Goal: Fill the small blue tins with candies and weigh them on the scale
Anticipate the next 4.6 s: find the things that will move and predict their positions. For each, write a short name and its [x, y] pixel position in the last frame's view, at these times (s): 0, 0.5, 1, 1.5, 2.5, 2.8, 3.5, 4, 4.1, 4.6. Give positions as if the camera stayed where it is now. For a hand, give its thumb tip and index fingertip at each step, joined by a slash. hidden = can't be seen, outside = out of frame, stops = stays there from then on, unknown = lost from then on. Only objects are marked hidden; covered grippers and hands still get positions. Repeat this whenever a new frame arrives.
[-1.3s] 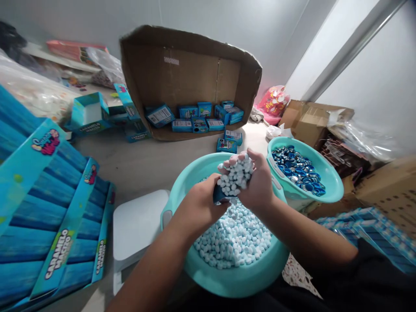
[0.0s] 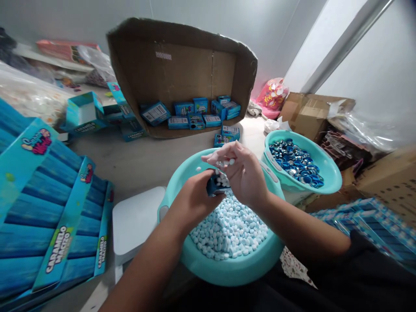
small blue candy tin: [216, 185] [214, 184] [216, 185] [216, 186] [214, 183] [206, 174] [206, 172] [209, 175] [211, 180] [213, 183]
handful of pale blue candies: hidden hidden hidden hidden hidden hidden hidden [232, 191] [234, 178] [227, 169]
left hand: [223, 193]/[224, 180] [219, 192]/[219, 180] [221, 194]/[225, 180] [223, 195]/[223, 180] [225, 191]/[218, 176] [216, 183]/[203, 167] [211, 181]/[204, 168] [211, 185]/[207, 168] [216, 188]/[215, 173] [222, 191]/[222, 176]
right hand: [236, 143]/[220, 156] [227, 178]/[224, 179] [227, 177]/[220, 178] [222, 181]/[221, 176] [229, 172]/[225, 166] [223, 215]/[229, 202] [197, 194]/[184, 209] [227, 168]/[222, 177] [234, 156]/[228, 164] [229, 148]/[224, 156]

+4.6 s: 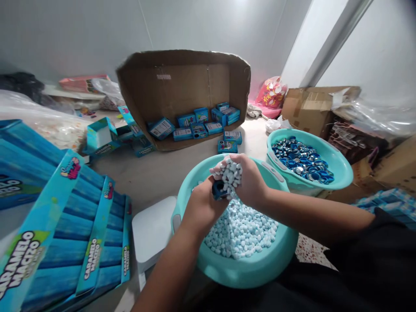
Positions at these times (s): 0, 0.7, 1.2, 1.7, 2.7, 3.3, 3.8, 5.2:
small blue candy tin: [220, 189] [216, 188] [215, 188] [216, 191] [198, 173] [209, 174] [219, 173] [220, 181]
handful of pale blue candies: [230, 174] [226, 182] [227, 180] hidden hidden hidden hidden hidden
handful of pale blue candies: hidden hidden hidden hidden hidden hidden [231, 206] [243, 153]
left hand: [229, 195]/[227, 181] [227, 194]/[225, 186] [228, 194]/[224, 179] [228, 195]/[229, 181] [212, 174]/[196, 163] [218, 182]/[207, 168] [224, 188]/[216, 173] [227, 190]/[222, 174]
right hand: [230, 155]/[226, 163] [235, 148]/[218, 171] [228, 164]/[217, 168] [223, 185]/[219, 191] [204, 213]/[205, 189] [225, 248]/[203, 236] [223, 225]/[222, 219] [231, 157]/[238, 153]

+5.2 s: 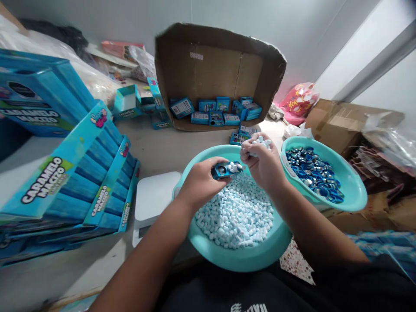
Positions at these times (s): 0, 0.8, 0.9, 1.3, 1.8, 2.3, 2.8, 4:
small blue candy tin: [226, 170] [149, 181] [152, 185] [155, 183] [153, 181] stops
small blue candy tin: [239, 139] [239, 139] [239, 139] [239, 139] [237, 141] [235, 140] [242, 135] [210, 160]
left hand: [230, 179]/[230, 163] [156, 174]/[153, 159] [157, 178]/[155, 168] [161, 179]/[151, 186] [160, 181]/[147, 186] [121, 246]/[98, 258] [125, 258]/[108, 266] [223, 170]/[213, 158]
right hand: [245, 146]/[252, 144] [226, 181]/[223, 156] [226, 181]/[223, 158] [228, 176]/[224, 165] [232, 140]/[236, 133] [232, 147]/[237, 135] [236, 136]/[249, 136] [224, 185]/[222, 177]

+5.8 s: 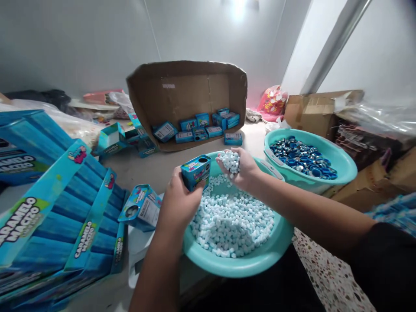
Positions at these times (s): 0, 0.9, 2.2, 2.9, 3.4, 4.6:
small blue candy tin: [196, 172] [219, 188] [217, 186] [215, 184] [210, 179] [202, 176]
left hand: [203, 181]/[191, 174] [220, 199]/[217, 184] [220, 197]/[214, 185] [219, 194]/[212, 178] [215, 189]/[206, 174] [212, 186]/[199, 176]
right hand: [230, 151]/[229, 150] [235, 140]/[233, 144] [231, 137]/[225, 150] [230, 133]/[214, 156] [227, 140]/[208, 165] [231, 137]/[217, 157]

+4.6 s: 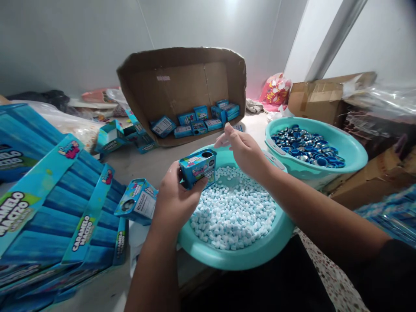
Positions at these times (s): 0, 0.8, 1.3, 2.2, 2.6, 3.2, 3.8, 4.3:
small blue candy tin: [198, 167] [196, 168] [195, 166] [178, 162] [204, 170] [219, 181] stops
handful of pale blue candies: hidden hidden hidden [214, 176] [234, 143] [235, 145] [233, 149] [232, 145]
left hand: [209, 177]/[195, 168] [200, 176]/[190, 168] [199, 175]/[190, 165] [191, 167]/[175, 163] [209, 180]/[200, 169] [221, 192]/[214, 179] stops
right hand: [226, 123]/[213, 147] [197, 207]/[192, 214] [205, 190]/[198, 214] [216, 163]/[208, 166] [236, 131]/[228, 129] [235, 129]/[233, 135] [230, 125]/[230, 137] [228, 120]/[230, 134]

